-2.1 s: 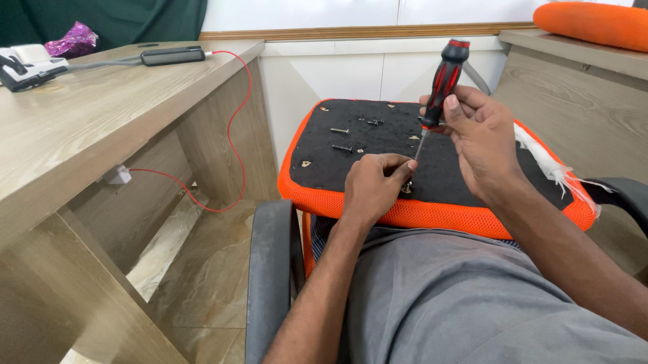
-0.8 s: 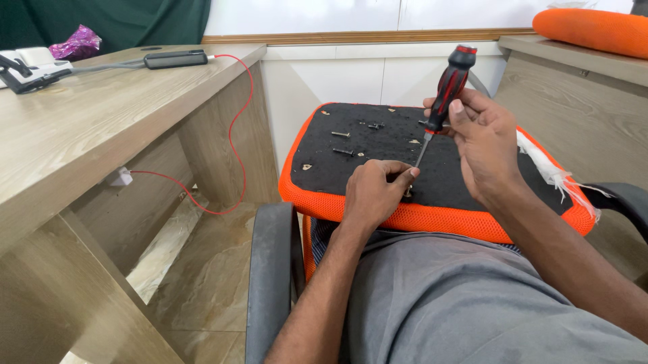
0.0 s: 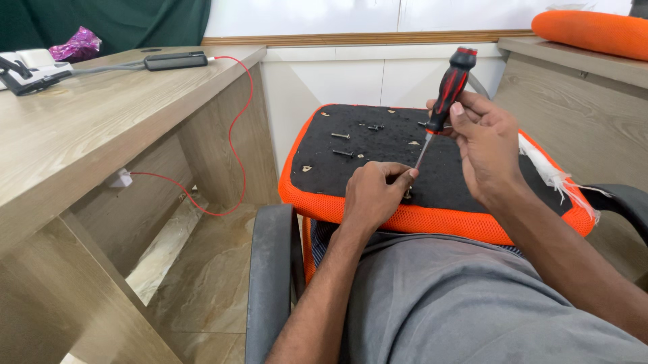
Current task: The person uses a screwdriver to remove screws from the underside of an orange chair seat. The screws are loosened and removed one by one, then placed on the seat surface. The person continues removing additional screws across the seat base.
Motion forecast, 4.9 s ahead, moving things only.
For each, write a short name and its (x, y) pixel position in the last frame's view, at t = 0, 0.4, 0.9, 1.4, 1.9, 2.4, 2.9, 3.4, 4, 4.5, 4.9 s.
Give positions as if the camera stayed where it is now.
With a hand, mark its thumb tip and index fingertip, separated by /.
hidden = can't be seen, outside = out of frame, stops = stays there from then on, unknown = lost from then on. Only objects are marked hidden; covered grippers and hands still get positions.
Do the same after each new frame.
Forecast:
right hand: (455, 104)/(443, 93) (457, 101)/(440, 94) (451, 104)/(438, 96) (447, 106)/(439, 94) (458, 97)/(441, 97) (461, 99)/(443, 91) (457, 104)/(441, 93) (445, 101)/(439, 93) (445, 100)/(435, 92) (445, 103)/(432, 95) (440, 109)/(435, 94)

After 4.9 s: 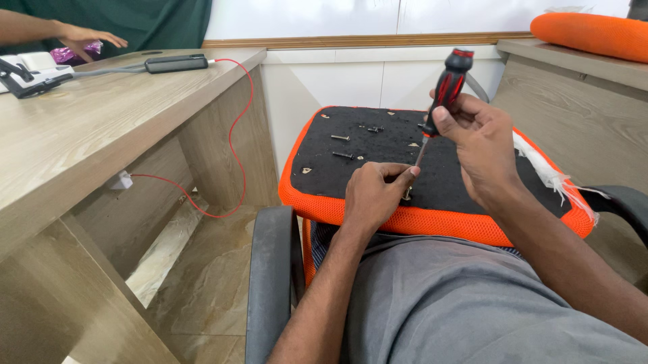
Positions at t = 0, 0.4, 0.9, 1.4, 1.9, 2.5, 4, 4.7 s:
right hand: (436, 111)/(431, 97) (438, 105)/(435, 97) (441, 106)/(432, 95) (448, 105)/(441, 85) (451, 101)/(437, 92) (436, 103)/(429, 96) (448, 102)/(442, 85) (439, 100)/(441, 92)

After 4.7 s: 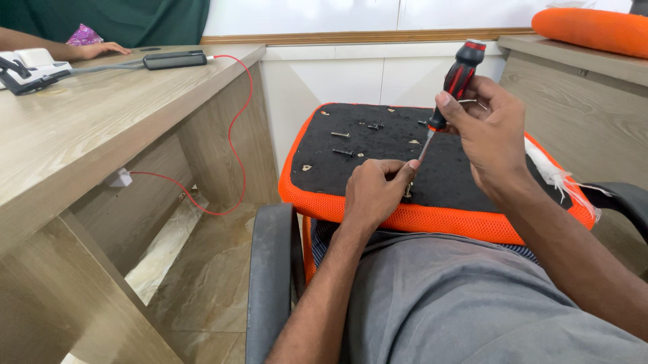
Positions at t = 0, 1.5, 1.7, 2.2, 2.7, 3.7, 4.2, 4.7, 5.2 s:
red and black screwdriver: (449, 97) (451, 95) (452, 96) (452, 99) (444, 95) (444, 92) (442, 92) (440, 91) (433, 90)
left hand: (415, 162)/(410, 173) (418, 159)/(413, 180) (418, 157)/(413, 178) (418, 159)/(413, 177) (420, 161)/(418, 153) stops
right hand: (441, 97)/(443, 88) (461, 98)/(447, 84) (445, 99)/(445, 89) (447, 101)/(442, 82) (452, 95)/(446, 79) (445, 97)/(432, 91) (441, 100)/(433, 98) (439, 102)/(428, 96) (442, 98)/(423, 97)

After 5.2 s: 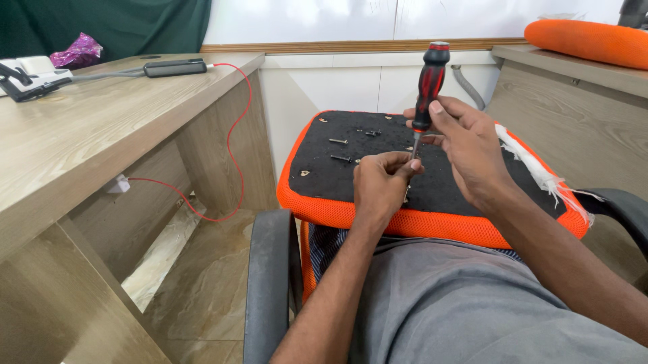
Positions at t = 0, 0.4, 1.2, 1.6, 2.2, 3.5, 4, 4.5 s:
red and black screwdriver: (426, 98) (429, 98) (435, 98) (421, 98) (447, 98) (452, 104) (454, 103) (447, 104)
left hand: (416, 161)/(415, 161) (420, 161)/(419, 159) (417, 160)/(422, 160) (419, 162)/(409, 163) (411, 198)/(404, 176) (414, 193)/(405, 185) (413, 193)/(405, 186) (417, 188)/(408, 179)
right hand: (435, 106)/(416, 105) (429, 110)/(416, 103) (430, 107)/(417, 103) (423, 112)/(412, 108) (442, 108)/(438, 103) (444, 114)/(445, 105) (444, 113)/(449, 104) (439, 117)/(438, 98)

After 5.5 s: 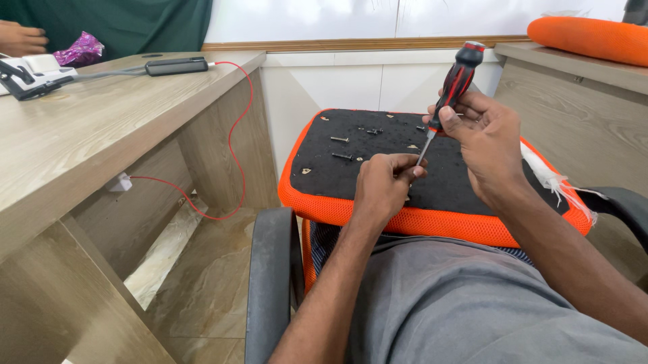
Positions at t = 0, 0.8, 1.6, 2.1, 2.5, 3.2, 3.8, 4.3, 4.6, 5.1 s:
red and black screwdriver: (448, 99) (437, 99) (472, 88) (422, 156) (430, 183) (430, 183) (430, 183) (430, 183) (424, 180) (430, 167)
silver screw: (409, 186) hidden (406, 182) (368, 151) (407, 154) (415, 150) (484, 156) (482, 166) stops
left hand: (422, 168)/(423, 159) (430, 172)/(415, 170) (414, 187)/(404, 171) (374, 143)/(367, 142) (412, 152)/(410, 147) (417, 152)/(413, 144) (422, 188)/(410, 176) (417, 185)/(411, 178) (409, 182)/(405, 167) (367, 163)/(355, 156)
right hand: (440, 110)/(437, 99) (430, 119)/(429, 100) (463, 97)/(465, 82) (427, 176)/(421, 152) (420, 159)/(417, 149) (419, 165)/(413, 159) (492, 163)/(493, 159) (487, 161)/(491, 157) (436, 168)/(436, 164) (432, 180)/(426, 162)

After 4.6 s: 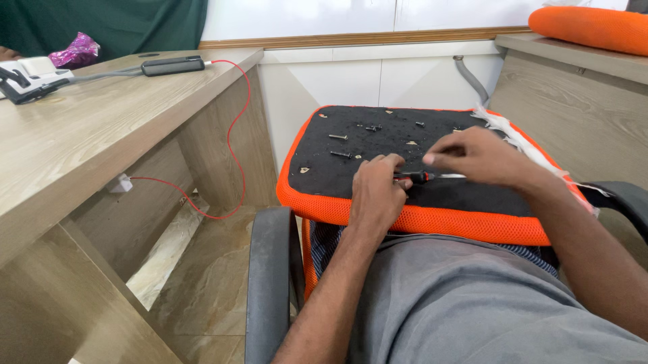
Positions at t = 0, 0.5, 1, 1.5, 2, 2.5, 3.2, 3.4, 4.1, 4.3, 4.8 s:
red and black screwdriver: (422, 177) (429, 164) (537, 140) (536, 141) (523, 128) (522, 125) (417, 94) (401, 99) (381, 95) stops
left hand: (407, 179)/(403, 164) (365, 161)/(354, 154) (324, 174)/(307, 164) (286, 172)/(277, 162) (304, 172)/(294, 172) (299, 175)/(286, 178) (351, 160)/(361, 145) (350, 161)/(358, 149) (356, 147)/(360, 139) (357, 147)/(360, 141) (351, 155)/(358, 143)
right hand: (435, 164)/(435, 161) (431, 177)/(425, 159) (518, 154)/(537, 160) (522, 156)/(541, 164) (525, 147)/(530, 149) (513, 140)/(530, 139) (406, 74)/(406, 100) (385, 92)/(388, 108) (362, 106)/(369, 107) stops

